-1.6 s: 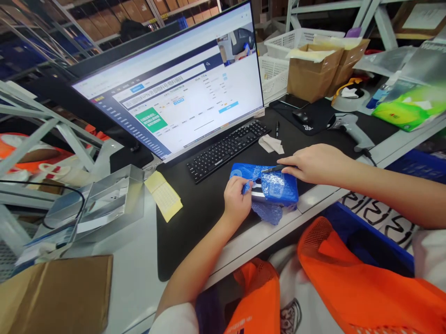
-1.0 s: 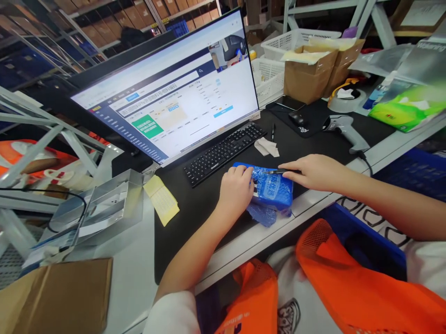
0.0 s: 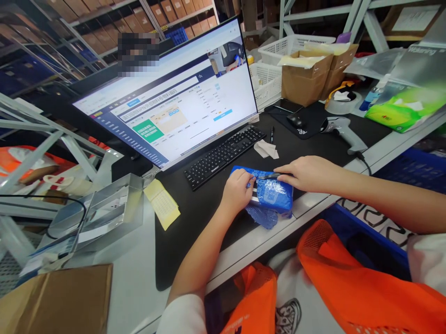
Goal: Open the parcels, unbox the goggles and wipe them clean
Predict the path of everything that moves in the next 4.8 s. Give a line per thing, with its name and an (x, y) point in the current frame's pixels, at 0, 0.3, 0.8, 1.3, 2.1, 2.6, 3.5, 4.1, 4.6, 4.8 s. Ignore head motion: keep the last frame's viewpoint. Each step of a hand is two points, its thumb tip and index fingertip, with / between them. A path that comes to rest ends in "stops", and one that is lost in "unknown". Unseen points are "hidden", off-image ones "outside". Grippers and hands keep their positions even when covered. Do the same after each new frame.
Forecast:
thin black utility knife: (272, 176) (278, 166) (267, 170) (270, 170) (281, 167) (287, 170) (283, 156) (281, 150) (287, 149) (287, 149)
left hand: (253, 178)/(253, 184) (256, 180)/(253, 186) (254, 179)/(253, 186) (252, 179)/(252, 184) (249, 178)/(251, 184) (250, 178)/(251, 183) (251, 178)/(252, 183) (252, 176)/(255, 175) (260, 174)/(257, 177) (259, 175)/(260, 174)
right hand: (281, 176)/(278, 172) (285, 167)/(280, 166) (276, 169)/(262, 170) (283, 169)/(274, 173) (291, 166)/(278, 168) (297, 169)/(284, 172) unknown

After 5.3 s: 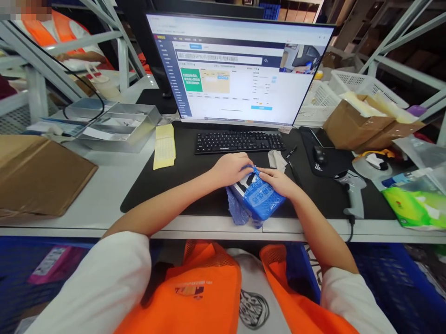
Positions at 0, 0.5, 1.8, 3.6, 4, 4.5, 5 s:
blue plastic mailer bag: (255, 196) (250, 194) (219, 198) (89, 172) (83, 169) stops
silver box sleeve with goggles print: (242, 186) (237, 183) (208, 181) (267, 163) (250, 178) (234, 169) (236, 172)
left hand: (252, 169)/(251, 167) (241, 167)/(229, 167) (196, 175)/(190, 179) (27, 186)/(7, 184) (212, 211)/(203, 168) (217, 184)/(214, 158) (219, 187)/(213, 154)
right hand: (258, 174)/(251, 171) (246, 170)/(254, 173) (201, 198)/(213, 177) (277, 186)/(298, 153) (259, 197)/(278, 163) (267, 168)/(264, 169) (260, 166)/(260, 176)

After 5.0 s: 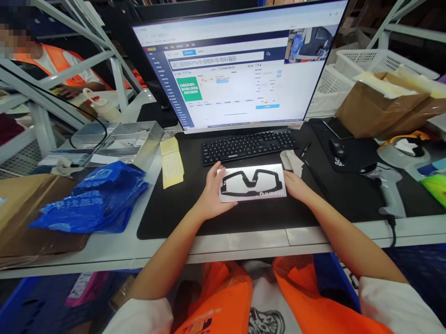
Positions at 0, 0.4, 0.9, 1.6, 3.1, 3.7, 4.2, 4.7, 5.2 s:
silver box sleeve with goggles print: (252, 183) (249, 175) (252, 178) (249, 169) (200, 173) (175, 175) (50, 230) (88, 188) (87, 188)
white inner box tray: hidden hidden hidden (289, 173) (257, 189) (253, 191) (253, 206) (258, 182) (256, 179)
translucent pouch with barcode label: hidden hidden hidden hidden (261, 177) (262, 178) (261, 172) (260, 168) (259, 167)
black zippered goggles case: hidden hidden hidden hidden (260, 204) (255, 208) (255, 245) (263, 191) (254, 186)
left hand: (235, 202)/(225, 168) (233, 197)/(214, 160) (223, 193)/(206, 156) (205, 173)/(217, 169) (155, 171)/(154, 162) (107, 175)/(116, 162) unknown
right hand: (277, 173)/(278, 182) (275, 170)/(278, 181) (282, 166)/(290, 179) (293, 161)/(277, 162) (261, 204)/(259, 185) (263, 207)/(262, 188) (267, 227)/(272, 215) (268, 195)/(272, 170) (266, 193)/(267, 173)

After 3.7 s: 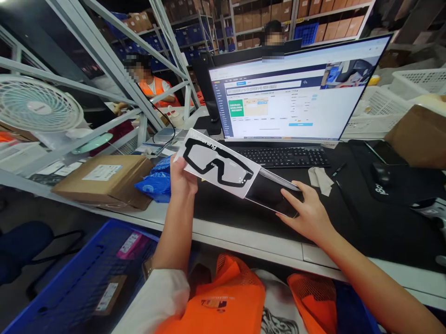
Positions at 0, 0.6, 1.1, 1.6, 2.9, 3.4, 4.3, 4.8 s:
silver box sleeve with goggles print: (218, 164) (163, 175) (167, 164) (165, 165) (182, 155) stops
white inner box tray: (273, 193) (270, 202) (279, 186) (277, 184) (275, 180) (274, 181) (275, 180) (263, 181)
translucent pouch with barcode label: (280, 179) (281, 175) (281, 172) (281, 172) (268, 166) (268, 166) (277, 167) (252, 155)
black zippered goggles case: (269, 194) (263, 208) (278, 186) (273, 184) (261, 175) stops
left hand: (183, 156)/(185, 151) (89, 185)/(110, 148) (159, 163)/(142, 161) (176, 172)/(154, 163) (300, 204)/(307, 189) (295, 197)/(296, 185) (268, 161)/(269, 165) (240, 140)/(242, 142)
right hand: (280, 209)/(281, 191) (280, 225)/(284, 208) (287, 200)/(294, 178) (286, 200)/(289, 182) (288, 201)/(308, 171) (287, 202)/(305, 174) (289, 200)/(301, 169) (278, 177)/(292, 149)

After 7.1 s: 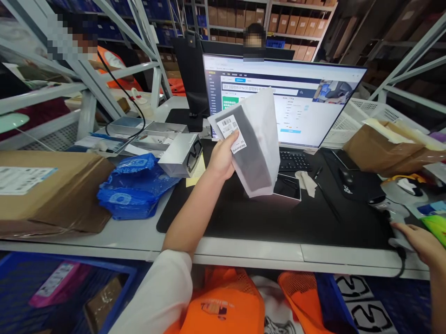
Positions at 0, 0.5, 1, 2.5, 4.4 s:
translucent pouch with barcode label: (249, 144) (260, 148) (273, 159) (287, 183) outside
gray barcode scanner: (397, 223) (381, 187) (384, 180) (374, 204) (378, 204)
left hand: (237, 131)/(239, 125) (243, 137)/(244, 130) (257, 150)/(258, 142) (280, 165)/(278, 163) (229, 176)/(224, 174)
right hand: (387, 219)/(400, 228) (359, 200)/(359, 197) (351, 196)/(354, 197) (372, 201)/(383, 210) outside/(432, 135)

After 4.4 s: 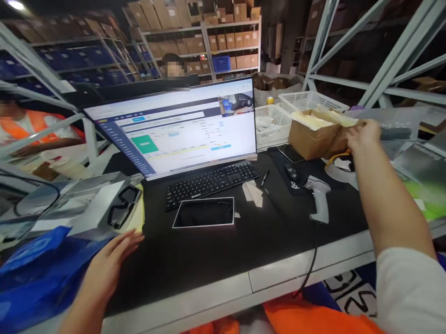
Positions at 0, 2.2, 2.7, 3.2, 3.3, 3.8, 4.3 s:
white inner box tray: (204, 212) (152, 232) (163, 240) (139, 248) stops
black zippered goggles case: (204, 212) hidden (256, 137) (222, 166) (215, 171) (157, 219) (210, 249)
left hand: (137, 234)/(140, 229) (177, 243)/(153, 232) (181, 252)/(168, 225) (179, 235)/(174, 210) (181, 235)/(169, 207) (136, 257)/(120, 216) (199, 280)/(200, 237)

